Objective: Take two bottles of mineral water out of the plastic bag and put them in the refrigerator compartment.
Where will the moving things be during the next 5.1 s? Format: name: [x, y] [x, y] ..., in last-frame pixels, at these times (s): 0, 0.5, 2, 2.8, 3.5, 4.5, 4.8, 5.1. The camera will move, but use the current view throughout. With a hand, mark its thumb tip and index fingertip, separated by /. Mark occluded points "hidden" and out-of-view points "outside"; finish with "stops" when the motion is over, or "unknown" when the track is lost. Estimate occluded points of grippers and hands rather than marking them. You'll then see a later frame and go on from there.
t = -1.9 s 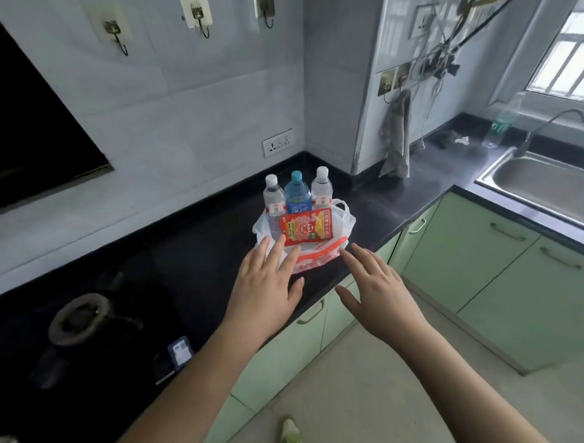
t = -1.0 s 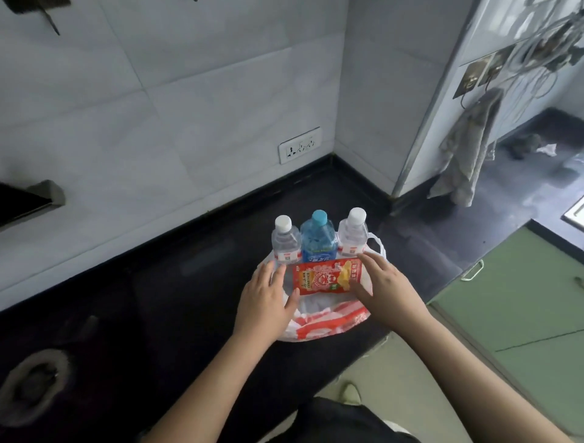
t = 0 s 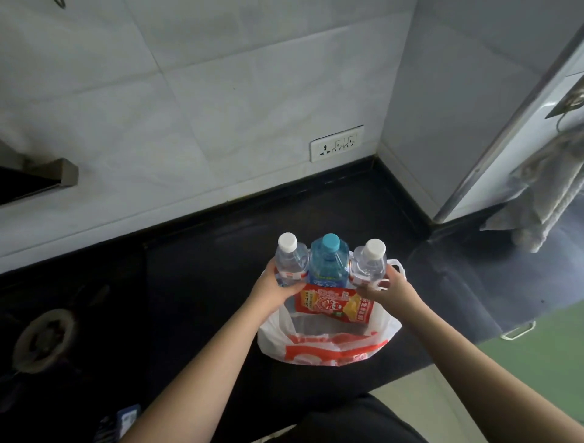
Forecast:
clear mineral water bottle with white cap: [291, 266] [290, 265] [113, 366] outside outside hidden hidden hidden
clear mineral water bottle with white cap: [368, 268] [371, 267] [240, 346] [173, 375] outside hidden hidden hidden
left hand: [310, 283]/[290, 257] [311, 281]/[294, 258] [108, 369]/[144, 346] outside outside unknown
right hand: [356, 291]/[368, 267] [356, 282]/[366, 264] [221, 356]/[234, 333] [166, 436]/[177, 355] outside unknown

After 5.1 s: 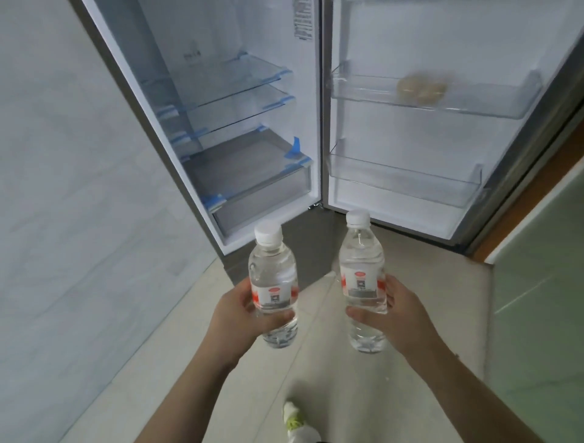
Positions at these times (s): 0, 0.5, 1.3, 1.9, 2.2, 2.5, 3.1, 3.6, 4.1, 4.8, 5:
clear mineral water bottle with white cap: [274, 287] [222, 193] [207, 63] [183, 49] [178, 54] [178, 49] [179, 49] [179, 46] stops
clear mineral water bottle with white cap: [363, 282] [295, 202] [272, 64] [229, 50] [219, 54] [209, 52] [206, 50] [205, 52] [200, 52] [194, 46] [194, 46]
left hand: [290, 319]/[283, 290] [236, 209]/[225, 191] [227, 74]/[211, 64] [201, 55]/[186, 50] [196, 57]/[180, 55] [194, 54]/[176, 49] [194, 53]/[182, 51] [189, 63]/[182, 61] [189, 67]/[181, 63] [232, 128]/[217, 116] [227, 143]/[210, 130]
right hand: [349, 314]/[360, 288] [274, 216]/[283, 199] [259, 72]/[265, 56] [216, 54]/[223, 40] [207, 56]/[215, 43] [199, 56]/[206, 40] [200, 53]/[203, 39] [212, 52]/[212, 47] [208, 57]/[212, 50] [247, 120]/[246, 107] [247, 130]/[248, 124]

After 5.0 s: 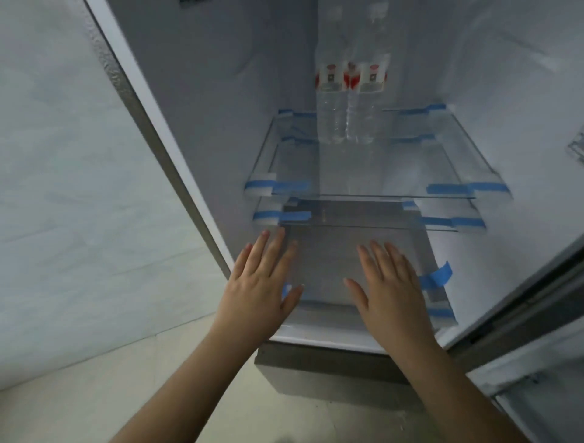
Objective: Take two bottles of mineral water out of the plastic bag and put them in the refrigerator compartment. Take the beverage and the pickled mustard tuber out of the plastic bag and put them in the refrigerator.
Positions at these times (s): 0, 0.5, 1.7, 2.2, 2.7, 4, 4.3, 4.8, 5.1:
left hand: [300, 286]/[291, 246] [117, 390]/[108, 342] unknown
right hand: [348, 276]/[363, 251] [197, 348]/[214, 303] unknown

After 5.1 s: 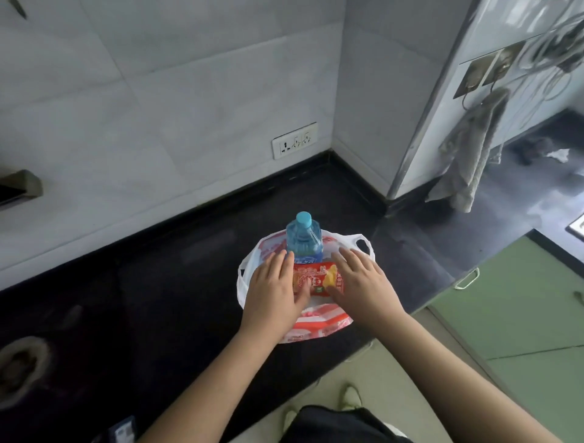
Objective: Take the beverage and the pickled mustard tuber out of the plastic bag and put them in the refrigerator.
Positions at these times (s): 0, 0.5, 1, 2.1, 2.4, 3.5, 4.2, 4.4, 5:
blue beverage bottle: [304, 243] [305, 246] [305, 244] [295, 250] [291, 250] [281, 254] [194, 298] [164, 325] outside
red pickled mustard tuber packet: [314, 279] [319, 279] [324, 289] [326, 281] [346, 263] [374, 265] [290, 286] [265, 296] [211, 358]
left hand: [309, 277]/[289, 247] [317, 257]/[284, 233] [328, 250]/[285, 229] [288, 261]/[277, 233] [304, 271]/[281, 242] [297, 269]/[279, 240] [202, 324]/[188, 287] [174, 353]/[155, 314] outside
right hand: [323, 284]/[330, 248] [328, 274]/[324, 257] [332, 279]/[336, 279] [352, 276]/[343, 269] [371, 264]/[367, 259] [387, 269]/[384, 261] [298, 283]/[297, 277] [269, 292]/[269, 284] [216, 350]/[209, 352]

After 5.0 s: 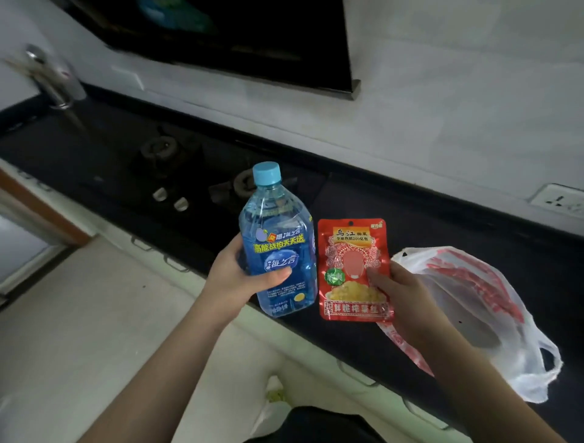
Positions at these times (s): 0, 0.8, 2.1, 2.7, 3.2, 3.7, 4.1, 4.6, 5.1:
blue beverage bottle: [278, 245] outside outside outside outside outside outside outside outside
red pickled mustard tuber packet: [354, 269] [141, 336] outside outside outside outside outside outside outside
left hand: [290, 277]/[277, 239] outside outside outside outside outside outside outside outside
right hand: [370, 265]/[364, 262] [122, 339]/[118, 333] outside outside outside outside outside outside outside

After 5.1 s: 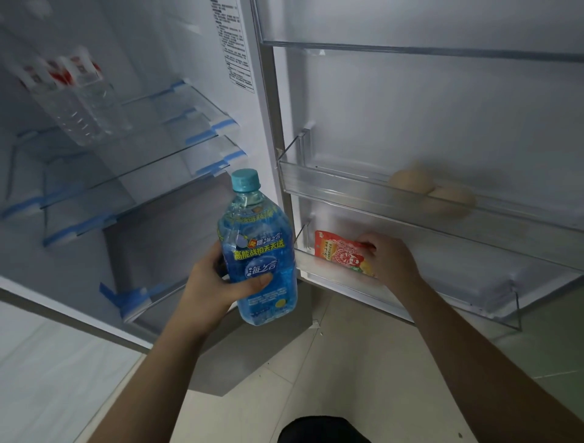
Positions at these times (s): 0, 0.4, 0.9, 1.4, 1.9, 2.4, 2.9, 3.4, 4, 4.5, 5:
blue beverage bottle: [257, 252] [260, 262] [230, 276] [131, 279] [25, 192] [37, 119] [74, 102] [83, 94] [80, 91] [68, 92] [68, 92]
left hand: [269, 282]/[255, 249] [269, 288]/[256, 255] [245, 305]/[229, 268] [157, 304]/[143, 270] [56, 226]/[38, 192] [67, 137]/[46, 120] [102, 122]/[77, 105] [108, 118]/[80, 102] [105, 114]/[74, 100] [62, 143]/[45, 131] [105, 233]/[97, 212]
right hand: [357, 249]/[359, 246] [359, 252]/[358, 238] [283, 277]/[277, 259] [172, 299]/[172, 265] [90, 222]/[82, 193] [91, 141]/[79, 115] [113, 123]/[104, 101] [116, 116]/[113, 98] [113, 113]/[112, 98] [117, 137]/[122, 126] [153, 227]/[161, 209]

